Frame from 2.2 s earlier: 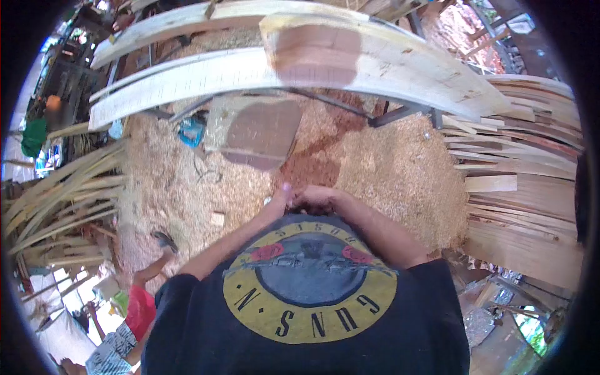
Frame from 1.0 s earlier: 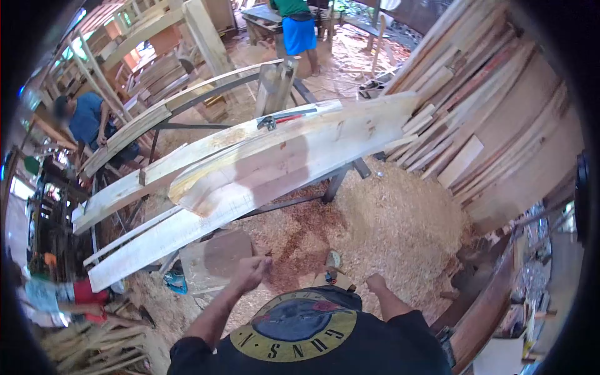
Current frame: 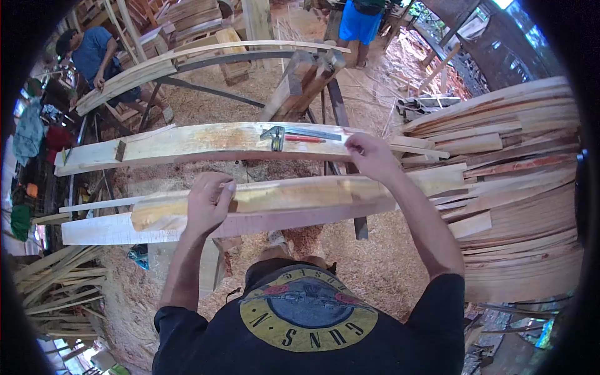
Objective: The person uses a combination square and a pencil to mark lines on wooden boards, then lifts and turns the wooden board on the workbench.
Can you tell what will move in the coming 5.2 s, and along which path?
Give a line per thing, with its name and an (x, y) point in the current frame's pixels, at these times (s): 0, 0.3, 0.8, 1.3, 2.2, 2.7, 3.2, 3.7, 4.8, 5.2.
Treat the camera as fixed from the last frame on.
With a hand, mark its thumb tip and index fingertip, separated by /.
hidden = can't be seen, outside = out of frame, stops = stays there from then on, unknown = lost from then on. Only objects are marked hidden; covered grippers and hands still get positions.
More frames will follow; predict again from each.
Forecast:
metal combination square: (291, 133) (291, 133) (286, 131) (301, 127) (385, 177) (399, 174) (404, 176) (387, 195) (375, 192) (374, 193)
red carpenter pencil: (304, 140) (304, 140) (302, 126) (312, 119) (407, 193) (418, 204) (415, 191) (400, 196) (390, 196) (390, 198)
left hand: (229, 185)/(228, 180) (244, 177)/(238, 173) (244, 174)/(237, 172) (235, 169)/(233, 168) (378, 156)/(367, 155) (399, 151)/(395, 164) (409, 172)/(402, 177) (398, 186)/(401, 201) (385, 190)/(389, 203) (383, 192)/(388, 203)
right hand: (353, 150)/(350, 147) (313, 142)/(311, 137) (306, 133)/(308, 124) (317, 131)/(320, 127) (405, 191)/(402, 192) (414, 201)/(410, 202) (417, 192)/(412, 190) (402, 201)/(400, 195) (396, 201)/(400, 198) (395, 201)/(398, 199)

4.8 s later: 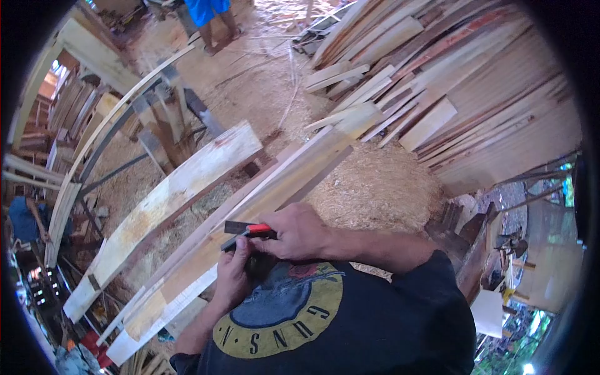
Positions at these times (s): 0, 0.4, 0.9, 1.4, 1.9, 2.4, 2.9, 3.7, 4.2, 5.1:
metal combination square: (240, 233) (238, 234) (248, 225) (240, 221) (254, 222) (247, 219) (255, 188) (295, 177) stops
red carpenter pencil: (258, 229) (258, 231) (265, 214) (261, 216) (264, 214) (263, 212) (311, 204) (356, 196) (361, 163) (345, 189)
left hand: (238, 237)/(261, 236) (239, 239)/(260, 236) (244, 234)/(258, 229) (247, 231)/(257, 227) (244, 232)/(258, 230) (245, 231)/(254, 228) (242, 195)/(248, 198) (273, 163)/(271, 173) (274, 161)/(273, 171) (272, 162)/(270, 174)
right hand: (255, 244)/(267, 228) (254, 245)/(264, 231) (266, 228)/(260, 226) (259, 228)/(253, 221) (258, 232)/(260, 230) (255, 229)/(255, 225) (298, 211)/(302, 213) (339, 194)/(336, 196) (357, 155)/(344, 157) (332, 184)/(327, 174)

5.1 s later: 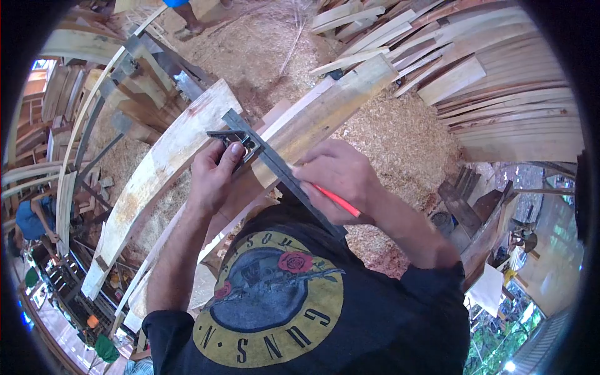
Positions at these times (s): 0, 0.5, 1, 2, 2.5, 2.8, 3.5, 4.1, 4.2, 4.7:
metal combination square: (272, 160) (272, 162) (270, 161) (273, 162) (272, 161) (272, 162) (218, 211) stops
red carpenter pencil: (328, 194) (333, 197) (323, 192) (323, 186) (309, 174) (367, 162) (324, 195) (274, 232) (272, 238) (265, 258)
left hand: (238, 146)/(239, 158) (237, 144)/(242, 153) (238, 145)/(240, 157) (238, 143)/(241, 155) (238, 144)/(242, 154) (237, 145)/(241, 153) (188, 198)/(194, 202) stops
right hand: (311, 183)/(302, 174) (316, 188)/(310, 178) (303, 179)/(295, 168) (302, 172)/(294, 164) (293, 164)/(286, 157) (340, 160)/(332, 154) (305, 185)/(299, 178) (257, 229)/(248, 218) (254, 232)/(246, 225) (247, 242)/(237, 241)

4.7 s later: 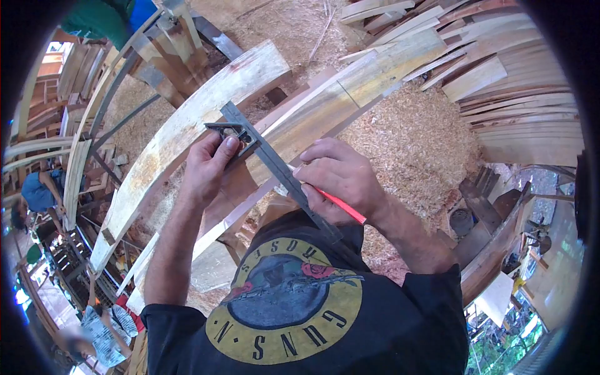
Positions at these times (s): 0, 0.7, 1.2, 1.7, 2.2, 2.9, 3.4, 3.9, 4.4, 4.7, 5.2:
metal combination square: (270, 157) (267, 157) (269, 155) (269, 156) (271, 156) (271, 156) (238, 180) (224, 197) stops
red carpenter pencil: (333, 199) (306, 172) (322, 191) (308, 176) (305, 171) (314, 175) (348, 157) (313, 194) (273, 227) (264, 235) (266, 240)
left hand: (235, 137)/(242, 147) (233, 137)/(238, 140) (234, 135)/(238, 143) (234, 136)/(238, 142) (235, 137)/(239, 144) (233, 136)/(238, 144) (205, 164)/(212, 170) (191, 179)/(199, 183) stops
right hand: (309, 182)/(302, 174) (284, 160)/(277, 150) (298, 179)/(289, 168) (291, 165)/(284, 158) (283, 162)/(278, 156) (288, 162)/(285, 161) (324, 146)/(315, 143) (292, 185)/(282, 179) (255, 219)/(245, 211) (245, 221)/(236, 219) (246, 224)/(239, 222)

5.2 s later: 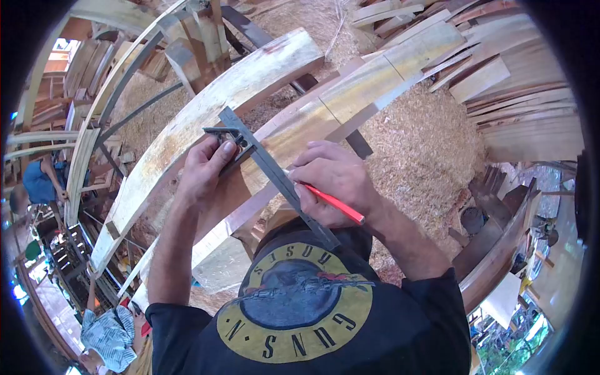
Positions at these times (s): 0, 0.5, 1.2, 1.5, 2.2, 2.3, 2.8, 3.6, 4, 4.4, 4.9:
metal combination square: (265, 163) (266, 163) (267, 163) (267, 163) (269, 162) (267, 163) (268, 162) (267, 159) (269, 160) (180, 127) (91, 237)
red carpenter pencil: (329, 201) (307, 185) (298, 190) (297, 189) (345, 194) (343, 180) (314, 190) (306, 188) (343, 195) (399, 132) (384, 97)
thick yellowish wooden board: (286, 142) (286, 142) (286, 142) (286, 142) (286, 142) (286, 142) (286, 142) (286, 142) (286, 142) (286, 142) (262, 161)
left hand: (233, 143)/(237, 149) (233, 144)/(237, 148) (233, 144)/(238, 147) (235, 143)/(238, 149) (235, 145)/(236, 151) (235, 142)/(238, 150) (232, 142)/(235, 152) (234, 143)/(235, 152) (233, 142)/(238, 147) (122, 135)/(141, 132) (72, 281)/(81, 267)
right hand: (303, 184)/(299, 178) (284, 170)/(280, 162) (283, 173)/(274, 163) (282, 173)/(273, 162) (310, 179)/(306, 172) (314, 173)/(308, 164) (284, 175)/(280, 169) (274, 172)/(271, 166) (312, 188)/(307, 180) (375, 122)/(365, 117) (362, 93)/(350, 90)

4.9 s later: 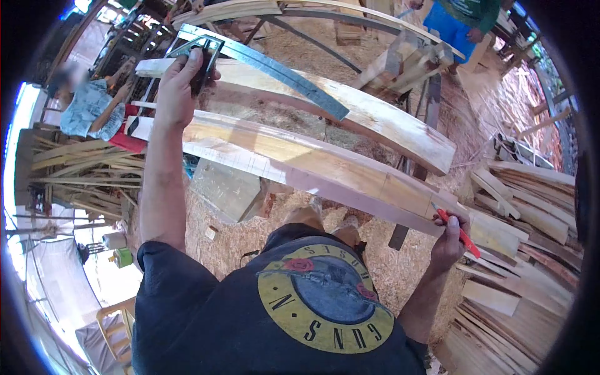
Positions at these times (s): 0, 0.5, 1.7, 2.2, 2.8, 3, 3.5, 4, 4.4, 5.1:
metal combination square: (251, 61) (191, 66) (147, 93) (193, 108) (208, 112) (211, 116) (210, 116) (174, 126) (193, 134) (193, 140)
red carpenter pencil: (457, 232) (427, 196) (337, 148) (336, 146) (339, 147) (338, 148) (338, 146) (337, 147) (339, 150) (342, 150)
thick yellowish wooden board: (347, 174) (310, 160) (252, 124) (248, 127) (248, 138) stops
left hand: (193, 51)/(208, 57) (143, 75)/(155, 75) (112, 96)/(120, 87) (188, 91)/(192, 98) (204, 107)/(208, 110) (204, 114)/(207, 114) (204, 113)/(206, 113) (158, 128)/(163, 130) (180, 142)/(183, 144) (179, 148)/(181, 149)
right hand: (453, 219)/(450, 211) (418, 179)/(423, 164) (333, 140)/(338, 133) (334, 141)/(339, 131) (335, 143)/(342, 133) (335, 143)/(342, 133) (333, 141)/(343, 132) (333, 140)/(339, 131) (335, 141)/(339, 132) (337, 143)/(340, 132)

